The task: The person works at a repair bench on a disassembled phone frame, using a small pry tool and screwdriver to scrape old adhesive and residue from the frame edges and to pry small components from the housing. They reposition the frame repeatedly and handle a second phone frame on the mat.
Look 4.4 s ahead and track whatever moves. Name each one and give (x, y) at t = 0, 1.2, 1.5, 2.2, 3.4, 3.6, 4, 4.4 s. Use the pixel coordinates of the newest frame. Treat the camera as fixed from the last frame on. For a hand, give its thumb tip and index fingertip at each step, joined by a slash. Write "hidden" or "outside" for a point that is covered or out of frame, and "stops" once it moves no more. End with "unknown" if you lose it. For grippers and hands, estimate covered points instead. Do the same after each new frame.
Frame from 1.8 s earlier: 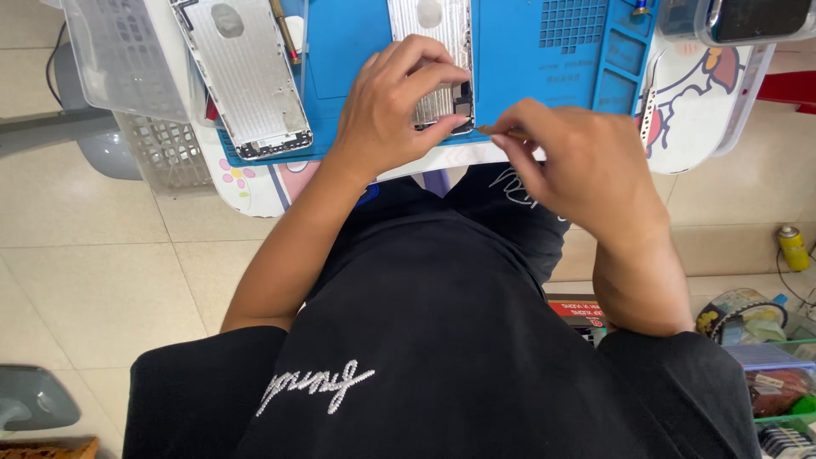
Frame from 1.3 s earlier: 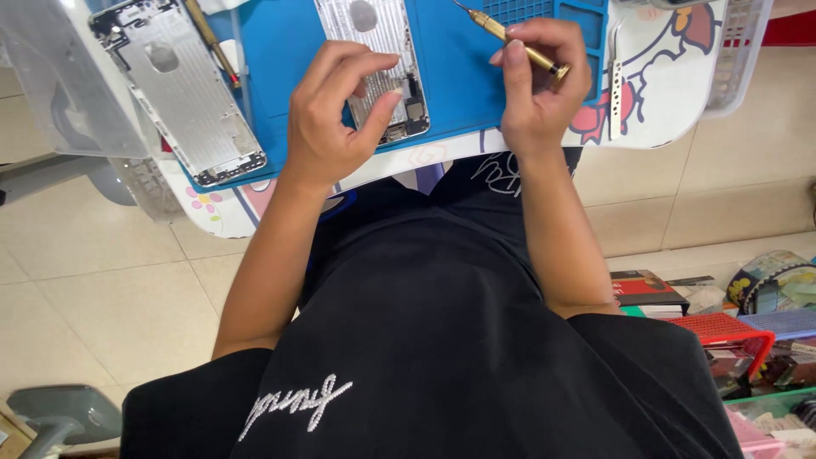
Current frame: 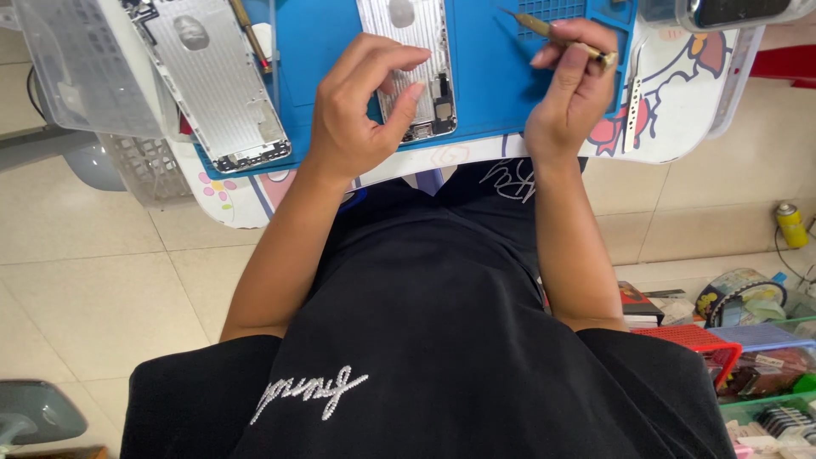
gold precision screwdriver: (561, 37) (513, 75) (511, 77) (512, 76) (510, 76) (511, 75) (515, 83) (493, 106)
left hand: (418, 84)/(422, 57) (441, 107)/(431, 99) (441, 106)/(431, 99) (444, 107)/(435, 97) (441, 104)/(434, 96) (442, 105)/(435, 97) (398, 86)/(429, 73) (402, 87)/(429, 75)
right hand: (577, 48)/(559, 37) (546, 71)/(513, 67) (542, 75)/(510, 70) (543, 74)/(510, 71) (540, 75)/(508, 69) (540, 75)/(508, 69) (541, 80)/(510, 76) (498, 106)/(477, 102)

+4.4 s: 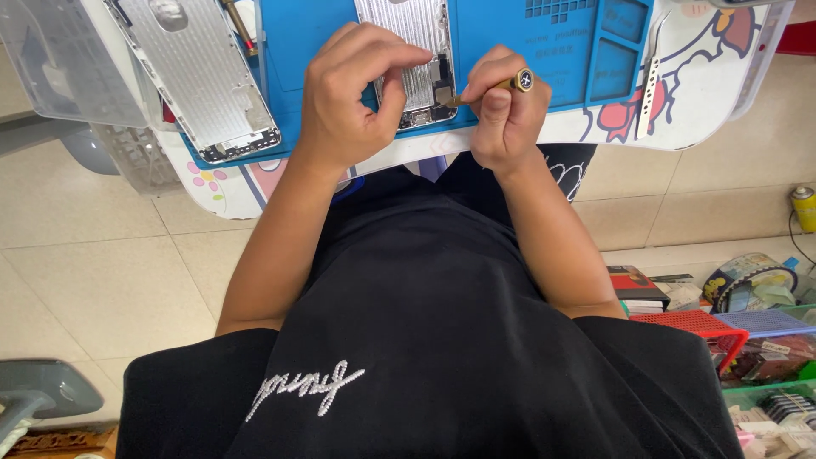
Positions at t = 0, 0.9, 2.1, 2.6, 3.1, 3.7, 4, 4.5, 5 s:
gold precision screwdriver: (490, 92) (480, 98) hidden hidden hidden hidden hidden (510, 17) (506, 38)
silver phone housing with black speaker module: (408, 36) (410, 36) (407, 25) (410, 28) (408, 28) (407, 29) (407, 27) (398, 26) (371, 19)
left hand: (393, 71)/(421, 58) (395, 75)/(422, 62) (392, 80)/(414, 68) (395, 80)/(416, 70) (395, 80)/(418, 72) (395, 81)/(418, 72) (394, 81)/(417, 72) (428, 114)/(440, 80) (440, 120)/(431, 90)
right hand: (495, 93)/(474, 87) (467, 98)/(456, 99) (434, 138)/(448, 122) (430, 134)/(461, 113) (431, 124)/(464, 106) (433, 114)/(450, 102) (438, 117)/(445, 110) (511, 44)/(499, 30) (512, 60)/(494, 45)

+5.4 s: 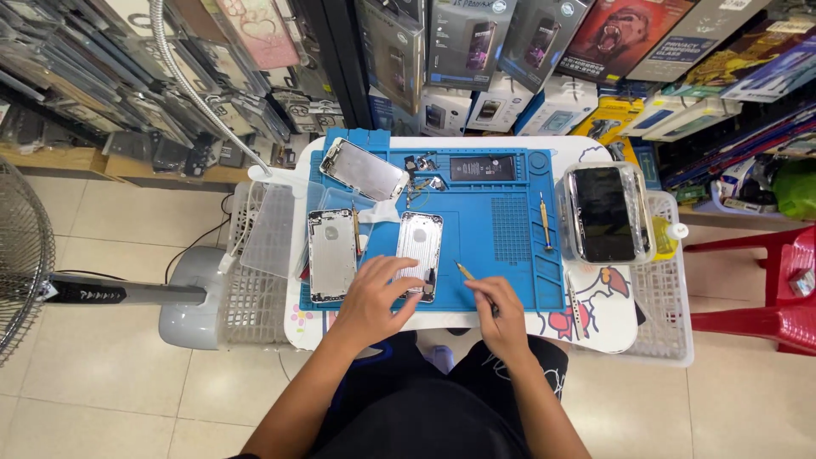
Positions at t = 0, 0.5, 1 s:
gold precision screwdriver: (476, 286) (441, 320) (473, 304)
bare silver phone housing: (333, 254) (341, 252) (395, 256)
left hand: (419, 299)/(418, 290) (370, 284)/(346, 241) (404, 292)/(401, 258)
right hand: (478, 294)/(469, 284) (442, 324)/(433, 316) (472, 311)/(468, 304)

